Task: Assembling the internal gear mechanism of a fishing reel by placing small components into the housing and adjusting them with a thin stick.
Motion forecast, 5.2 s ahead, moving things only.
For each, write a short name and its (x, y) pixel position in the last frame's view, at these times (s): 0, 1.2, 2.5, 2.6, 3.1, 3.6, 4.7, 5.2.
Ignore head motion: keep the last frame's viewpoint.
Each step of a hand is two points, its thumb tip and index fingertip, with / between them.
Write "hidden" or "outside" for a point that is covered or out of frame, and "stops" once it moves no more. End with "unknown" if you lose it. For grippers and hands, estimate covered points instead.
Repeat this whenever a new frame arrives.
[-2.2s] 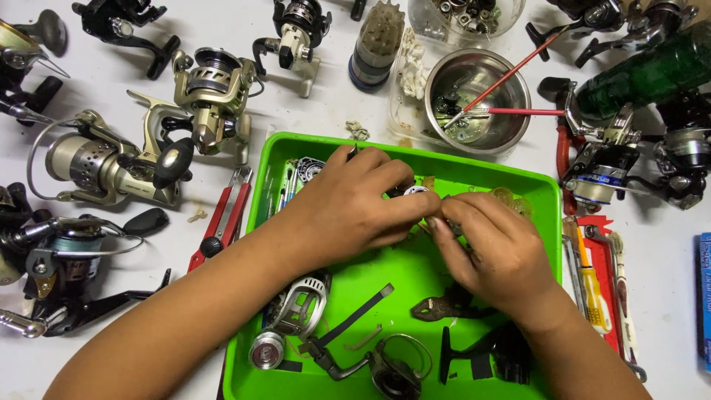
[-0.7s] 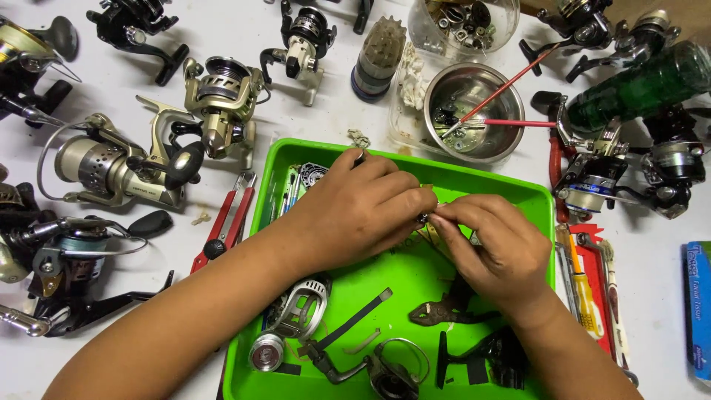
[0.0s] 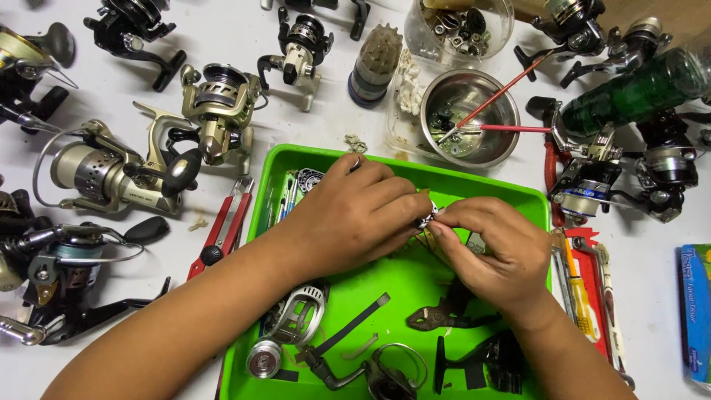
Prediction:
black fishing reel housing: (417, 216) (414, 216) (402, 229) (402, 230) (400, 232) (399, 235) (405, 241) (387, 219)
left hand: (417, 221)/(424, 201) (414, 226)/(426, 198) (406, 254)/(426, 202) (405, 255)/(429, 203) (405, 257)/(430, 207) (405, 260)/(428, 209) (409, 262)/(415, 232) (417, 210)/(417, 199)
right hand: (436, 221)/(440, 217) (435, 221)/(437, 219) (425, 234)/(430, 230) (427, 237)/(428, 232) (430, 249)/(430, 237) (424, 248)/(443, 249) (437, 241)/(445, 241) (437, 223)/(443, 217)

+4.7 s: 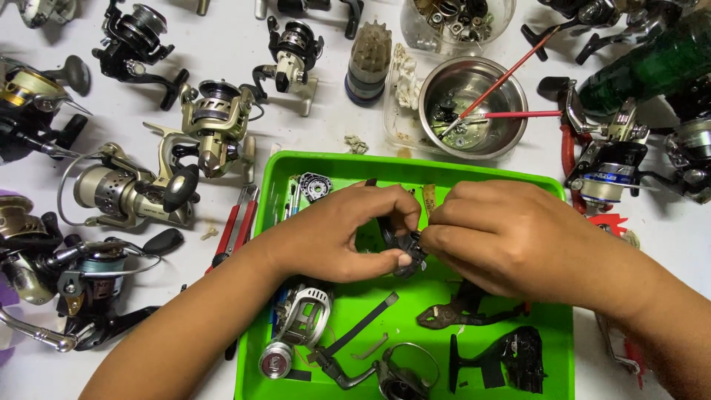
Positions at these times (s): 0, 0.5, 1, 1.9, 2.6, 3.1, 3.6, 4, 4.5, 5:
black fishing reel housing: (400, 241) (381, 219) (373, 217) (372, 213) (386, 224) (390, 222) (394, 233) stops
tiny metal wire spring: hidden (427, 214) (417, 214) (408, 202) (418, 231) (416, 237) hidden hidden hidden hidden
left hand: (405, 262)/(409, 231) (411, 209)/(411, 197) (408, 214)/(408, 211) (393, 202)/(391, 201) (412, 255)/(390, 207) (411, 241)/(401, 205) (411, 270)/(408, 212) (408, 272)/(409, 201) (409, 266)/(415, 190) (409, 266)/(408, 191)
right hand: (430, 241)/(439, 240) (432, 221)/(439, 215) (421, 220)/(424, 215) (415, 195)/(423, 204) (425, 236)/(429, 231) (422, 238)/(422, 237) (425, 238)/(423, 234) (420, 234)/(423, 233) (418, 239)/(416, 240) (419, 238)/(416, 235)

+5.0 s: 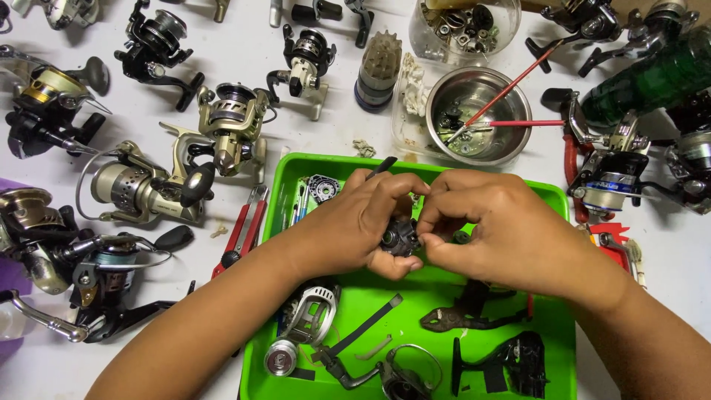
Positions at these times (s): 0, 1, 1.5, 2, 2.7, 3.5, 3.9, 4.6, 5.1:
black fishing reel housing: (398, 234) (402, 219) (416, 227) (416, 227) (411, 219) (410, 234) (411, 239) stops
thin yellow wooden stick: hidden hidden hidden hidden (469, 269) (602, 218) (515, 210) (506, 218) (504, 218)
left hand: (415, 267)/(416, 193) (419, 255)/(420, 178) (429, 256)/(446, 185) (433, 240)/(446, 181) (435, 248)/(423, 197) (432, 257)/(423, 212) (433, 259)/(413, 214) stops
right hand: (426, 238)/(424, 236) (427, 244)/(420, 212) (440, 233)/(436, 217) (437, 237)/(438, 222) (469, 273)/(490, 277) (521, 257)/(523, 239) (454, 233)/(453, 223) (451, 237)/(450, 226) (448, 238)/(446, 228)

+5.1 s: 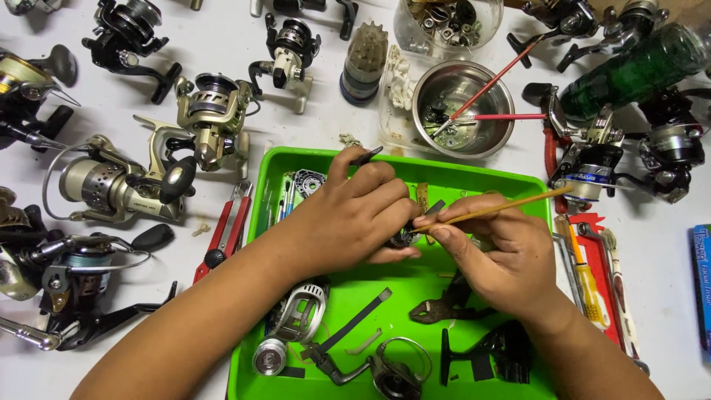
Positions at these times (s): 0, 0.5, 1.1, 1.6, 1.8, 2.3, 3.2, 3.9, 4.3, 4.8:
thin yellow wooden stick: (492, 209) (484, 222) (490, 228) (486, 239) (488, 229) (488, 227) (483, 216) (473, 200) (474, 199) (472, 206)
left hand: (422, 248)/(401, 209) (411, 212)/(398, 212) (426, 245)/(401, 211) (425, 248)/(402, 209) (427, 250)/(402, 210) (425, 254)/(401, 210) (417, 265)/(400, 214) (414, 267)/(395, 220) stops

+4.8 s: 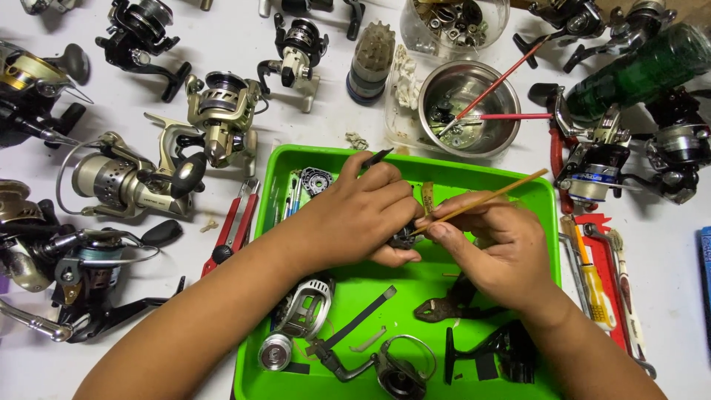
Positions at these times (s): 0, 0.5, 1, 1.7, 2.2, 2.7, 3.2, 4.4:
thin yellow wooden stick: (479, 203) (482, 205) (481, 207) (496, 213) (501, 230) stops
right hand: (434, 230)/(434, 214) (434, 235)/(436, 219) (434, 234)/(437, 221) (442, 234)/(446, 222) (441, 243)/(444, 233) stops

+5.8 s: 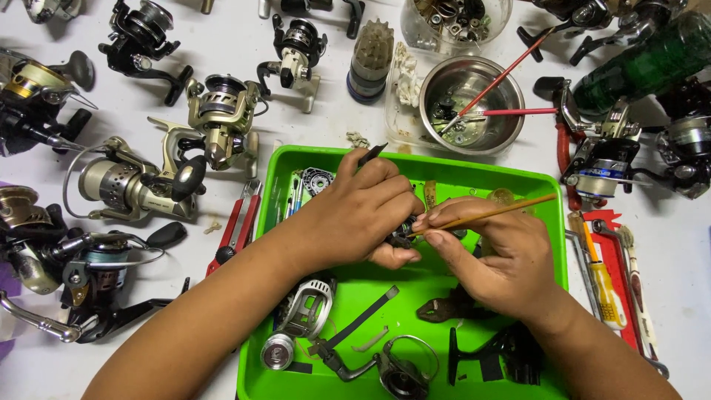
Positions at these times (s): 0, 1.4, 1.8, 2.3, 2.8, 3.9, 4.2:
black fishing reel housing: (401, 231) (399, 222) (397, 211) (409, 205) (411, 209) stops
thin yellow wooden stick: (484, 216) (442, 184) (463, 202) (495, 270) (476, 294) (495, 292) (484, 301)
left hand: (418, 257)/(404, 213) (417, 233)/(394, 198) (419, 221)/(401, 188) (422, 216)/(413, 181) (421, 194)/(417, 187) (433, 221)/(427, 184) (435, 217)/(425, 186)
right hand: (431, 233)/(429, 225) (412, 221)/(416, 209) (411, 223)/(421, 217) (436, 239)/(438, 232) (430, 252)/(444, 253) (445, 256)/(446, 246) (445, 258)/(439, 249)

